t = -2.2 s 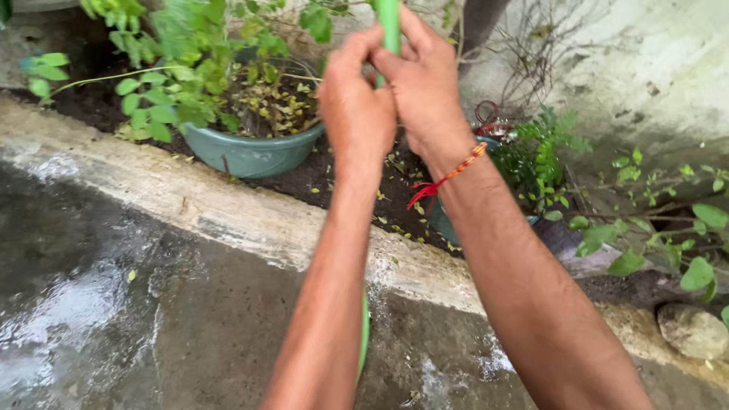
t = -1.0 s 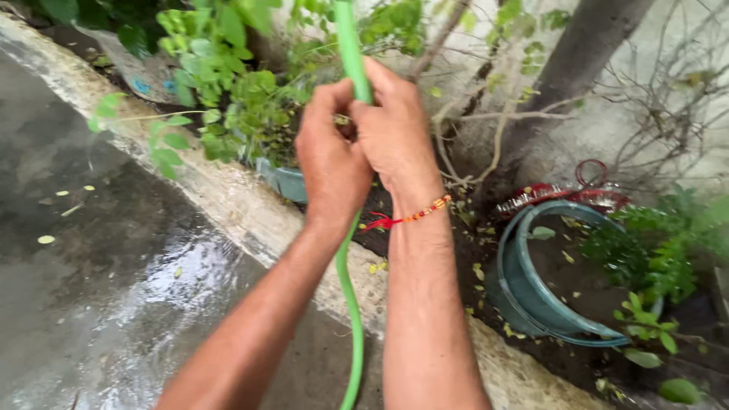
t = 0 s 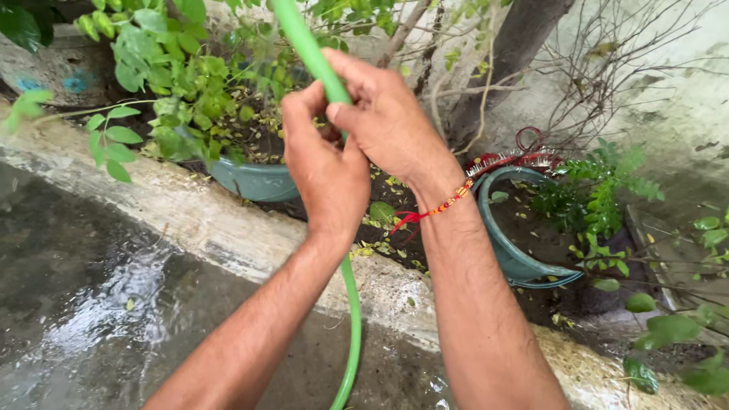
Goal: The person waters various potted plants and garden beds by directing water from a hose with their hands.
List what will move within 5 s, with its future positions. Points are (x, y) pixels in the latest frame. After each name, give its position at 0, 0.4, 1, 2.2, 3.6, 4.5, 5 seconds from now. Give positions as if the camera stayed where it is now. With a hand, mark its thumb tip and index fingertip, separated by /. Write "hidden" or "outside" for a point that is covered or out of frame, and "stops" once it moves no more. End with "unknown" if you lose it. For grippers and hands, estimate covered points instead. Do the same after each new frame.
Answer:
green garden hose: (334, 89) (339, 25) (339, 8) (344, 13) (321, 25) (328, 34) (309, 31)
left hand: (354, 112)/(332, 83) (338, 58)/(328, 21) (339, 29)/outside (342, 48)/(327, 5) (334, 60)/(311, 22) (330, 75)/(314, 31) (320, 79)/(295, 36)
right hand: (333, 109)/(316, 44) (318, 42)/(310, 7) (322, 9)/outside (327, 31)/outside (317, 44)/outside (314, 55)/(302, 12) (302, 64)/(290, 10)

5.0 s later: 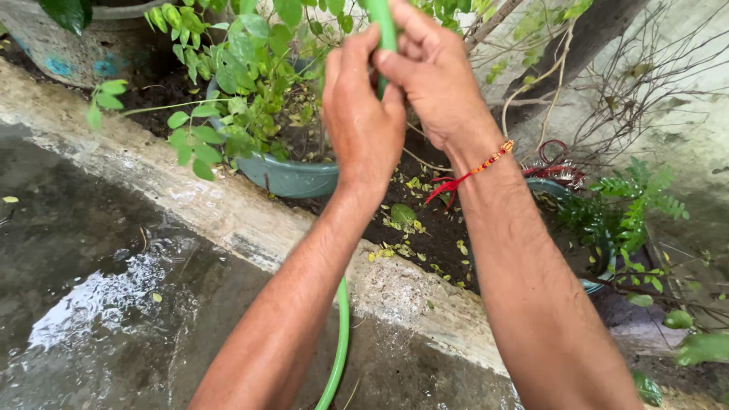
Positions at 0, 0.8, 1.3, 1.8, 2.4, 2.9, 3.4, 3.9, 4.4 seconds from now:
green garden hose: (387, 36) (403, 29) (360, 133) (380, 31) (382, 83) (370, 73) (363, 99) (319, 81) (264, 68)
left hand: (390, 84)/(375, 41) (406, 78)/(395, 23) (384, 34)/(370, 19) (394, 64)/(369, 21) (376, 117)/(373, 70) (372, 109)/(367, 72) (358, 132)/(358, 91) (308, 112)/(315, 72) (245, 105)/(261, 66)
right hand: (375, 69)/(369, 15) (395, 55)/(390, 3) (369, 12)/(375, 18) (378, 53)/(367, 31) (363, 96)/(361, 66) (356, 82)/(354, 69) (345, 113)/(343, 77) (296, 91)/(310, 52) (236, 74)/(272, 39)

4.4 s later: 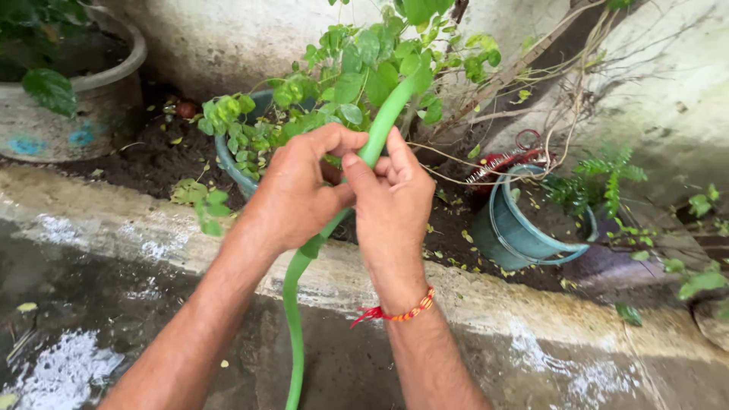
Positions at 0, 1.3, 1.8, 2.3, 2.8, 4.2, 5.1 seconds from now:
green garden hose: (371, 148) (148, 23) (212, 79) (248, 6) (277, 21) outside outside
left hand: (362, 183)/(371, 147) (153, 74)/(152, 19) (253, 21)/outside (243, 36)/(246, 3) (266, 52)/(276, 18) outside outside
right hand: (349, 157)/(366, 118) (151, 40)/(154, 31) outside (227, 11)/(245, 4) (256, 23)/(268, 15) outside outside

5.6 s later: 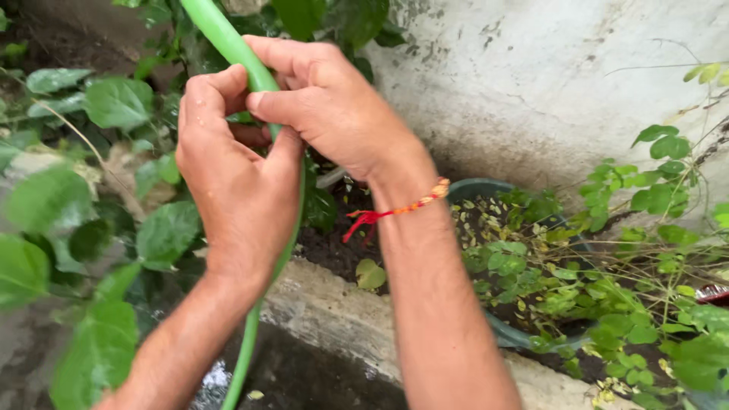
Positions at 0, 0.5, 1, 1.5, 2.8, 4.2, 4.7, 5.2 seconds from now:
green garden hose: (261, 80) (229, 4) (230, 9) (280, 87) outside (277, 9) (289, 62) (264, 72)
left hand: (283, 111)/(253, 77) (234, 38)/outside (240, 39)/outside (302, 125)/(273, 88) (247, 28)/outside (279, 40)/outside (290, 95)/(281, 57) (272, 103)/(250, 68)
right hand: (261, 102)/(224, 53) (213, 17)/outside (218, 33)/outside (269, 116)/(244, 94) (239, 20)/(231, 8) (269, 25)/(258, 16) (275, 75)/(263, 55) (252, 94)/(231, 50)

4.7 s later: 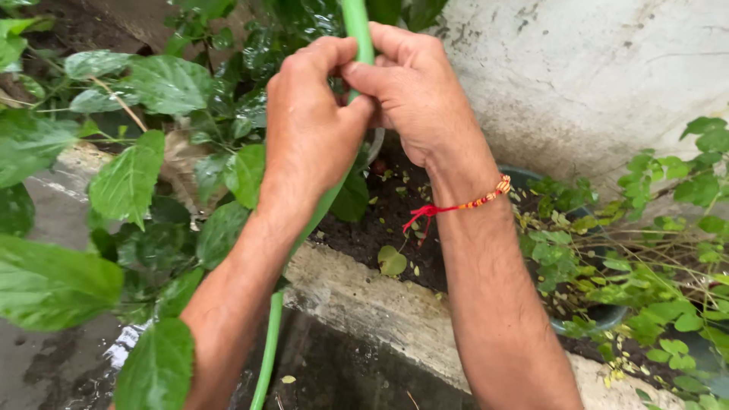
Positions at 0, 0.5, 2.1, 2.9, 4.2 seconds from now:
green garden hose: (363, 51) (340, 62) (287, 122) (334, 6) (306, 57)
left hand: (363, 86)/(355, 46) (348, 96)/(329, 58) (304, 15)/outside (330, 43)/outside (326, 110)/(295, 48)
right hand: (348, 64)/(337, 43) (325, 85)/(304, 37) outside/(310, 1) (320, 24)/(311, 14) (290, 87)/(269, 70)

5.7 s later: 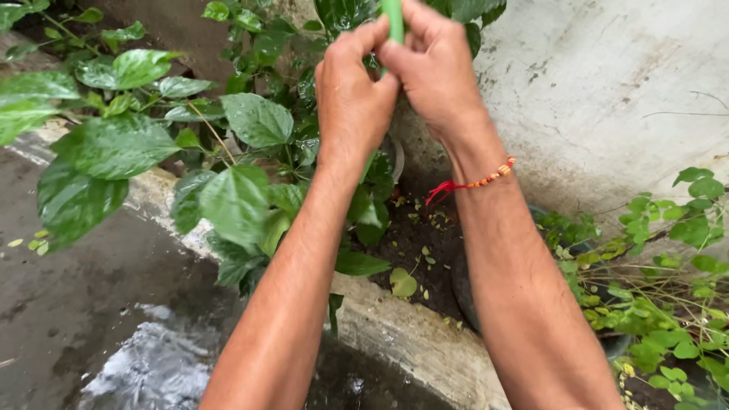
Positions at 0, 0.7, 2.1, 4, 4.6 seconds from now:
green garden hose: (395, 30) (376, 32) outside hidden (370, 35)
left hand: (386, 70)/(380, 28) (377, 65)/(368, 21) (413, 15)/outside unknown
right hand: (381, 51)/(373, 37) (372, 52)/(364, 45) outside unknown

